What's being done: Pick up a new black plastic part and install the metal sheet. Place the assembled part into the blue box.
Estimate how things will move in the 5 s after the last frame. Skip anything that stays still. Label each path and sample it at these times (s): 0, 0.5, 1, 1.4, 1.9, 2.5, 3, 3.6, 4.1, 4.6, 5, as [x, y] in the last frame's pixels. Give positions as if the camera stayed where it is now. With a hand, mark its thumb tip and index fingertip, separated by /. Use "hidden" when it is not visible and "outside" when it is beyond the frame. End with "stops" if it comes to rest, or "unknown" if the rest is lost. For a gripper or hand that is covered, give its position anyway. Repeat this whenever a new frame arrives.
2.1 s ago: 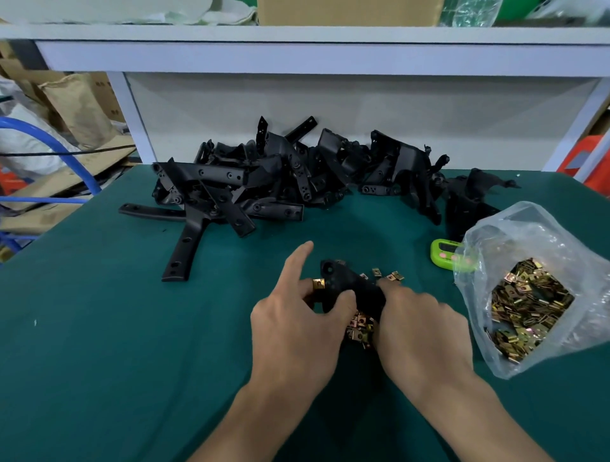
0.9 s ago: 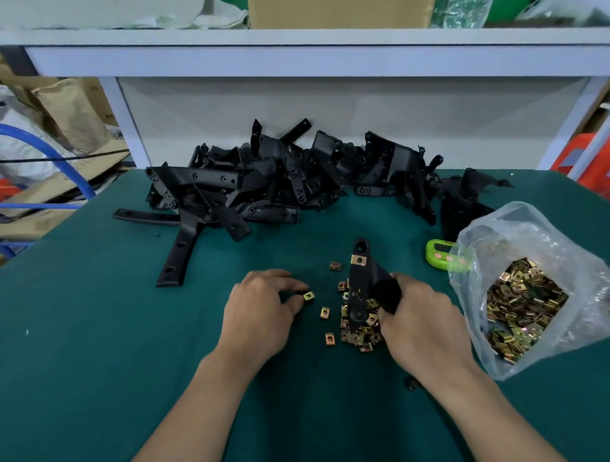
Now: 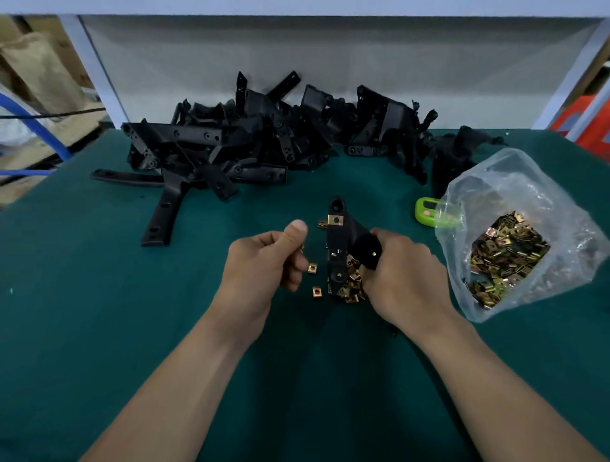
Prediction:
black plastic bracket: [351, 242] [352, 240] [353, 240] [352, 243] [352, 242] [352, 244] [347, 234] [367, 209] outside hidden hidden
brass metal clip: [335, 220] [337, 220] [338, 221] [337, 226] [337, 222] [335, 224] [326, 220] [339, 185] outside hidden hidden
brass metal clip: [301, 251] [311, 241] [325, 247] [331, 260] [334, 256] [334, 256] [325, 253] hidden hidden hidden hidden
left hand: [305, 221]/[298, 252] [306, 229]/[319, 245] [326, 240]/[324, 267] [331, 248]/[327, 269] [324, 251]/[344, 262] [334, 252]/[339, 263] [311, 249]/[325, 237] [332, 224]/[341, 170] outside outside outside
right hand: [365, 263]/[362, 250] [366, 261]/[363, 248] [367, 260]/[360, 244] [371, 263]/[364, 252] [371, 266]/[363, 251] [378, 267]/[372, 258] [350, 256]/[357, 226] [376, 258]/[371, 238] outside outside outside

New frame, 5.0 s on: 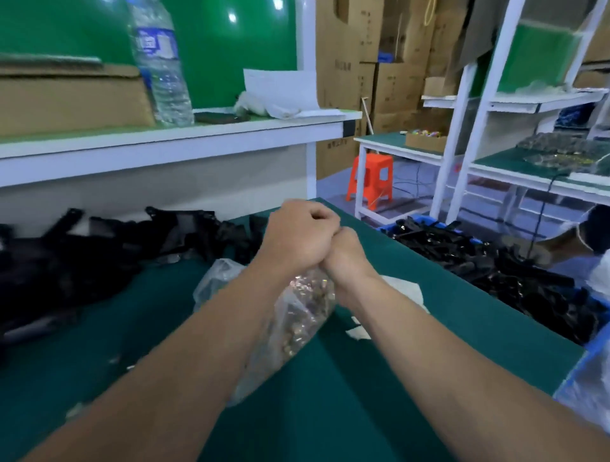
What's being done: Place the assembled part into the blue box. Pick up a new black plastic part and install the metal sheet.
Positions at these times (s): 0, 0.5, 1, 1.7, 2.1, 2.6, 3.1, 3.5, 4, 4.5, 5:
black plastic bracket: hidden hidden [52, 280] [82, 272] [117, 328] [81, 441] [86, 370] [104, 394] [125, 382] [127, 382] [115, 402]
brass metal clip: hidden hidden hidden hidden hidden hidden hidden hidden [77, 418] [47, 431] [42, 404]
left hand: [330, 223]/[342, 229] [83, 362]/[93, 351] [93, 379]/[101, 366] [89, 389]/[100, 382] [54, 410]/[46, 414] [43, 425]/[7, 451] [29, 411]/[14, 450] [50, 436]/[70, 402] [65, 428]/[71, 422] [77, 430]/[67, 427] [41, 406]/[36, 396]
right hand: [310, 246]/[300, 248] [145, 290]/[138, 289] [36, 311]/[57, 284] [85, 260]/[82, 271] [97, 307]/[98, 317] [106, 400]/[60, 401] [73, 383]/[56, 368] [109, 408]/[110, 377] [125, 392]/[128, 379] [123, 397]/[123, 377] [136, 400]/[103, 378]

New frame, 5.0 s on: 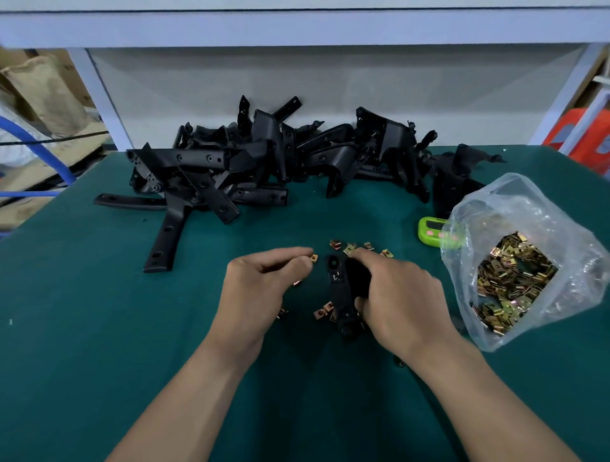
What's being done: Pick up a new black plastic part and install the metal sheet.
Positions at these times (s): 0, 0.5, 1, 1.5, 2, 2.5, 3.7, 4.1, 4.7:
black plastic bracket: [347, 284] [349, 278] [352, 282] [350, 290] [349, 293] [352, 289] [366, 277] stops
brass metal clip: [314, 258] [316, 264] [323, 271] [331, 282] [336, 284] [345, 276] [359, 258] stops
brass metal clip: hidden hidden hidden hidden hidden hidden [330, 306] [330, 282] [328, 283]
left hand: [310, 259]/[312, 249] [308, 264]/[315, 251] [316, 269]/[318, 259] [327, 280]/[323, 260] [329, 282]/[327, 264] [337, 277]/[340, 265] [325, 311]/[333, 304] [321, 275]/[339, 274] [324, 274]/[333, 270]
right hand: [365, 292]/[346, 258] [355, 289]/[348, 259] [371, 289]/[351, 260] [373, 291]/[358, 276] [380, 286]/[363, 273] [374, 289]/[351, 266] [371, 286]/[364, 262] [371, 287]/[366, 263] [376, 289]/[365, 264]

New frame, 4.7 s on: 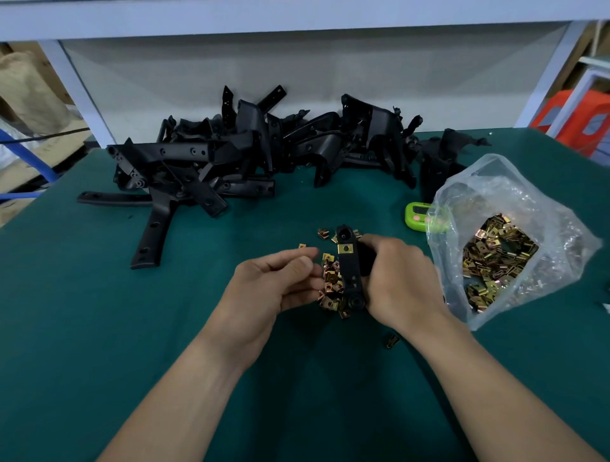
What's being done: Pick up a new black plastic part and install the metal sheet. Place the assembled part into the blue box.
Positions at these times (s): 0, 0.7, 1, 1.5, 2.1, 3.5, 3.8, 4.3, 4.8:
black plastic bracket: [355, 264] [348, 268] [343, 272] [340, 270] [334, 255] outside outside hidden hidden
brass metal clip: [345, 249] [339, 252] [335, 258] [330, 255] [323, 245] hidden hidden hidden hidden
brass metal clip: [315, 270] [334, 287] [335, 293] [344, 288] [320, 276] hidden hidden hidden hidden
left hand: [311, 261]/[319, 256] [328, 288]/[338, 277] [331, 292]/[340, 269] [343, 288]/[345, 251] [339, 273]/[310, 301] outside outside outside [280, 238]/[293, 234]
right hand: [364, 274]/[353, 250] [354, 267]/[342, 234] [363, 266]/[341, 241] [354, 264]/[343, 245] [340, 266]/[342, 238] outside outside outside [317, 207]/[323, 165]

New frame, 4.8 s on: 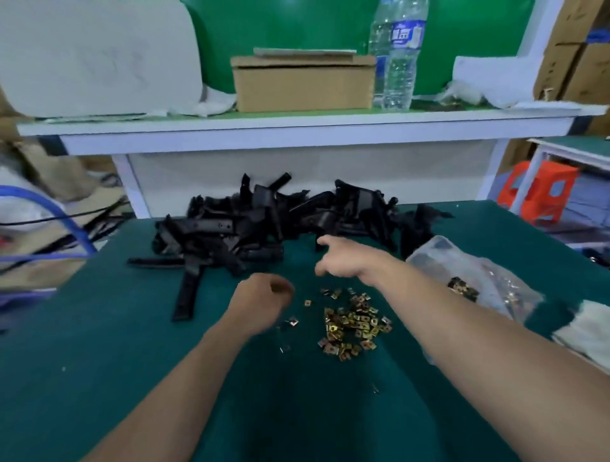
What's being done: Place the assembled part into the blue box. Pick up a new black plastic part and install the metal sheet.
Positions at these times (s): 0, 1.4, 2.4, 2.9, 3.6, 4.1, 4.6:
black plastic bracket: hidden [307, 301] [328, 319] [328, 318] [324, 323] stops
brass metal clip: hidden hidden [291, 312] [294, 312] [299, 313] stops
left hand: [286, 295]/[296, 292] [255, 293]/[264, 313] [295, 317]/[303, 298] [303, 308]/[304, 324] [298, 315]/[306, 304] [298, 301]/[308, 319] [294, 302]/[307, 319]
right hand: [314, 271]/[318, 238] [333, 328]/[345, 336] [335, 331]/[323, 302] [334, 330]/[325, 304] [329, 332]/[326, 309] [328, 334]/[325, 305] [329, 336]/[324, 304]

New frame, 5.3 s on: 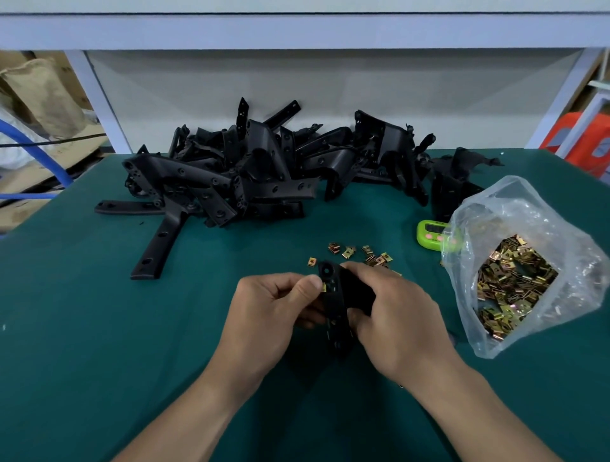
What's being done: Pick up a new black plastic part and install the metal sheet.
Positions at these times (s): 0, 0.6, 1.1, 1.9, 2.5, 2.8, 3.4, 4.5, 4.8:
black plastic bracket: [342, 297] [342, 294] [363, 280] [357, 288] [354, 284] [355, 279] [344, 293] [349, 281] [340, 287]
brass metal clip: [323, 287] [331, 277] [353, 264] [346, 271] [341, 271] [343, 265] [330, 282] [339, 259] [329, 266]
brass metal clip: hidden hidden hidden hidden [340, 311] [333, 296] [331, 328] [342, 297] [334, 305]
left hand: [319, 274]/[329, 293] [324, 272]/[339, 296] [327, 319]/[336, 303] [316, 283]/[325, 295] [338, 306]/[343, 307] [329, 295]/[332, 298] [330, 319]/[334, 321] [335, 295]/[353, 313] [331, 301]/[338, 320]
right hand: [350, 309]/[339, 266] [340, 310]/[334, 265] [373, 294]/[368, 254] [370, 301]/[363, 263] [363, 295]/[361, 250] [362, 291]/[361, 251] [355, 301]/[350, 256] [341, 294]/[343, 259] [345, 301]/[342, 264]

